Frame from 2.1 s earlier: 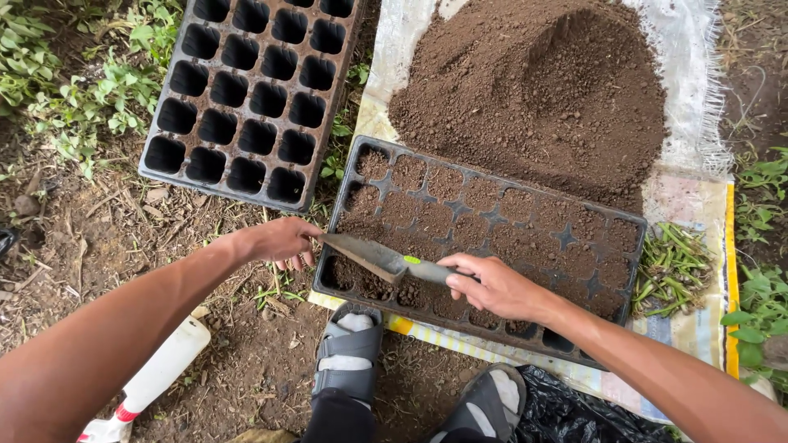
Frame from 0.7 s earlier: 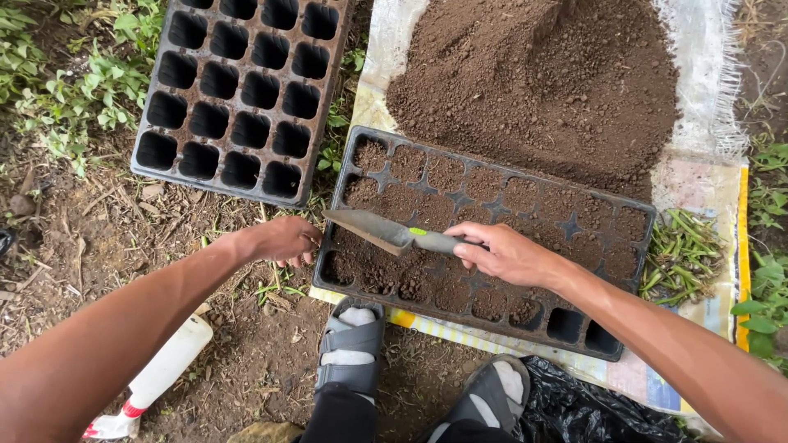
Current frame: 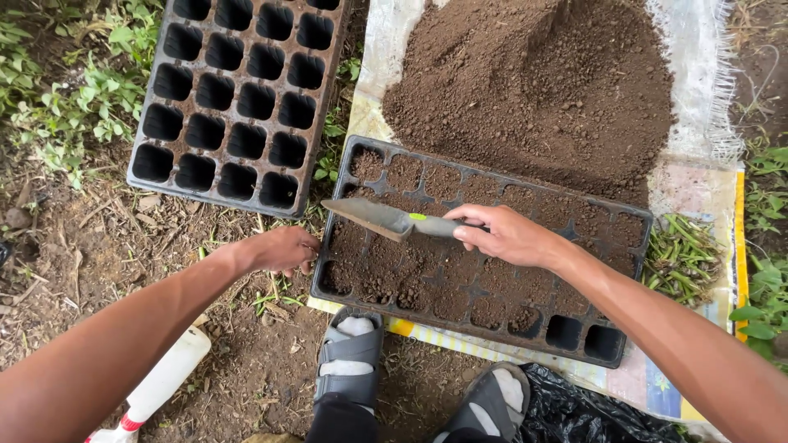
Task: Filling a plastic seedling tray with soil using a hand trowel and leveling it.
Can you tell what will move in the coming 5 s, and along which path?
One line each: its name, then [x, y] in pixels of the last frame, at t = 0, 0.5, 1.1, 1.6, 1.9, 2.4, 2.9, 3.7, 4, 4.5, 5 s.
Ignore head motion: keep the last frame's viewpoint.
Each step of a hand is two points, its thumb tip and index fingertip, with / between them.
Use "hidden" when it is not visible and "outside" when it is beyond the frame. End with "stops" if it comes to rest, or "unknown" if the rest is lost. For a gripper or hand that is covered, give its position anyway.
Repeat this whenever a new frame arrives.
grey hand trowel with green spot: [409, 221] [578, 130] [598, 103] [606, 135] [518, 186] [448, 189] [443, 180] [452, 177] [456, 167] [438, 161] [428, 167]
left hand: [314, 257]/[320, 251] [320, 251]/[322, 230] [334, 253]/[322, 227] [341, 251]/[321, 224] [343, 235]/[325, 231] [349, 248]/[325, 236] [342, 243]/[321, 230] [346, 252]/[324, 236] [347, 249]/[324, 235] [346, 241]/[324, 230] [345, 242]/[324, 229]
right hand: [459, 231]/[444, 221] [611, 168]/[614, 143] [616, 142]/[623, 126] [633, 187]/[633, 161] [559, 223]/[553, 195] [494, 213]/[487, 193] [491, 200]/[487, 186] [511, 205]/[500, 179] [511, 197]/[503, 171] [489, 192]/[479, 167] [479, 192]/[469, 167]

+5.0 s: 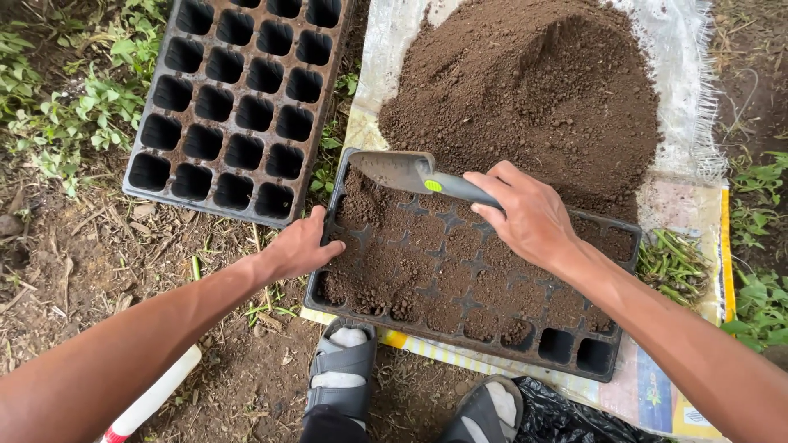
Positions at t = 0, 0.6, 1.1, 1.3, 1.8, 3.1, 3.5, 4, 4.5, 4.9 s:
grey hand trowel with green spot: [427, 181] [440, 171] [424, 182] [427, 183] [427, 182] [446, 199] [426, 221] [427, 223] [432, 235] [434, 202]
right hand: [477, 206]/[467, 182] [490, 199]/[483, 174] [473, 208]/[466, 185] [480, 209]/[471, 185] [476, 206]/[468, 182] [498, 226]/[486, 201] [476, 250]/[461, 227] [477, 251]/[463, 229] [483, 253]/[467, 232] [486, 227]/[472, 202]

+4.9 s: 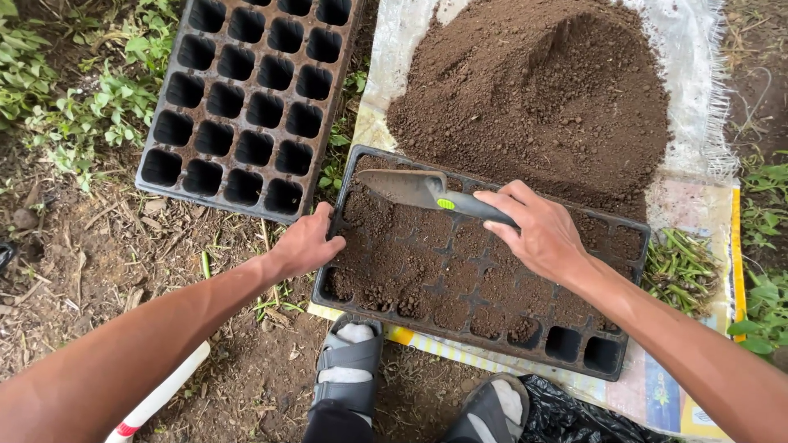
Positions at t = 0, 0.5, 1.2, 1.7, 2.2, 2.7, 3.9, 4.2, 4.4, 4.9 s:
grey hand trowel with green spot: [438, 198] [426, 202] [424, 245] [440, 241] [445, 258] [441, 264] [443, 278] [451, 285] [458, 295] [441, 296]
left hand: [340, 247]/[331, 225] [324, 233]/[335, 226] [323, 238]/[332, 219] [338, 268]/[344, 235] [332, 260]/[332, 226] [325, 250]/[325, 254] [317, 241]/[315, 274] [342, 258]/[338, 281] [333, 248]/[327, 264] [333, 252]/[324, 261]
right hand: [490, 222]/[477, 198] [477, 222]/[462, 201] [476, 258]/[461, 239] [492, 260]/[477, 238] [497, 280]/[482, 257] [488, 291]/[476, 267] [499, 296]/[482, 271] [508, 301]/[491, 277] [514, 299]/[493, 280] [492, 289]/[476, 278]

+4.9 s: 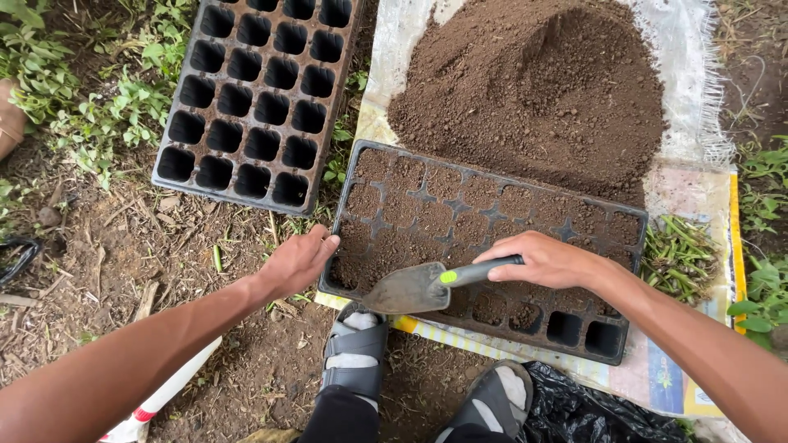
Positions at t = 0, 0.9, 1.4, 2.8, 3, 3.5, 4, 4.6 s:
grey hand trowel with green spot: [441, 279] [436, 271] [430, 264] [462, 260] [459, 251] [442, 259] [449, 273] [455, 272]
right hand: [489, 270]/[474, 261] [483, 260]/[471, 249] [482, 284]/[468, 263] [518, 278]/[503, 252] [513, 271]/[497, 245] [493, 278]/[476, 257] [506, 288]/[486, 272] [509, 288]/[490, 270]

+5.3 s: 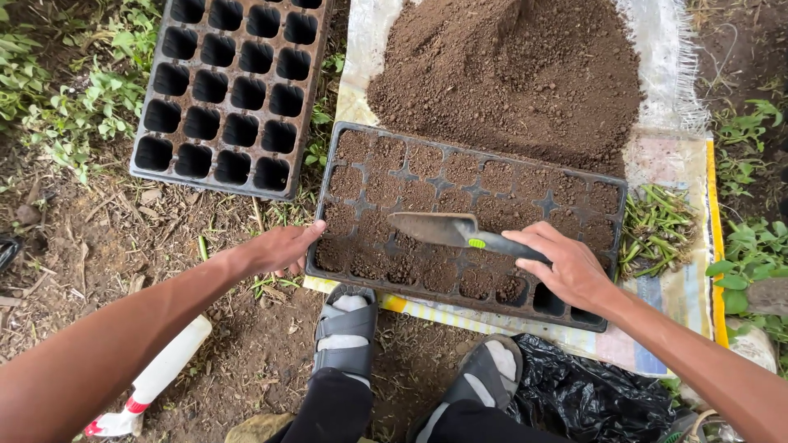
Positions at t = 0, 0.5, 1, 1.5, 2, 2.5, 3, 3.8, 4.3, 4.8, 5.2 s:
grey hand trowel with green spot: [470, 237] [472, 254] [465, 264] [449, 274] [463, 263] [479, 248] [604, 130] [588, 111] [594, 187] [580, 196] [599, 228]
left hand: [321, 221]/[308, 240] [321, 222]/[308, 237] [322, 222]/[308, 238] [325, 223]/[310, 238] [324, 220]/[310, 239] [320, 219]/[308, 237] [330, 211]/[320, 233] [345, 207]/[318, 226] [332, 219]/[311, 225] stops
right hand: [520, 261]/[505, 236] [522, 278]/[505, 255] [517, 277]/[496, 257] [505, 284]/[482, 266] [517, 273]/[498, 256] [535, 259]/[516, 239] [623, 169]/[628, 154] [619, 149]/[622, 139] [620, 236]/[620, 218] [585, 232]/[603, 211] [602, 265]/[610, 245]

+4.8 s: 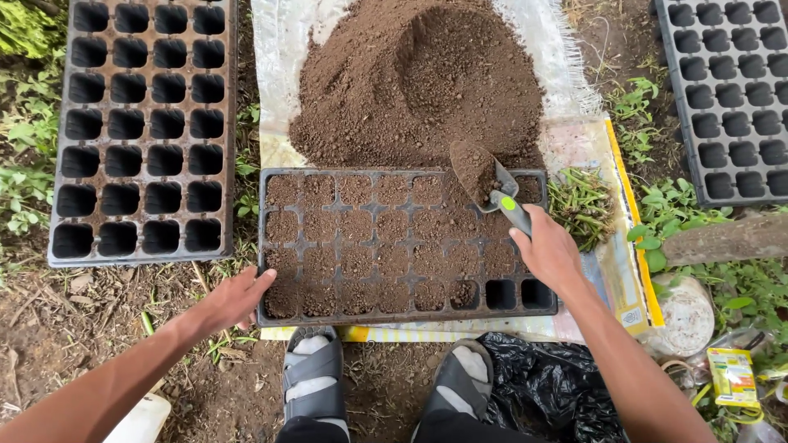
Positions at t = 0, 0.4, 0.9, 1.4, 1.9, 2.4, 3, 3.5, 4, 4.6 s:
grey hand trowel with green spot: [502, 198] [525, 224] [563, 285] [561, 262] [516, 269] [508, 284] [555, 172] [594, 146] [502, 153] [503, 106]
left hand: [272, 272]/[253, 279] [273, 272]/[257, 282] [268, 277]/[262, 276] [268, 277]/[264, 282] [270, 272]/[260, 290] [266, 272]/[258, 292] [273, 270]/[259, 285] [274, 269]/[259, 272] [276, 268]/[259, 273] [272, 264]/[267, 270]
right hand: [513, 230]/[526, 208] [534, 258]/[539, 237] [598, 314]/[590, 287] [586, 288]/[586, 266] [545, 286]/[537, 273] [536, 299]/[527, 284] [560, 202]/[568, 184] [628, 151]/[616, 141] [530, 156]/[516, 159] [533, 120]/[520, 114]

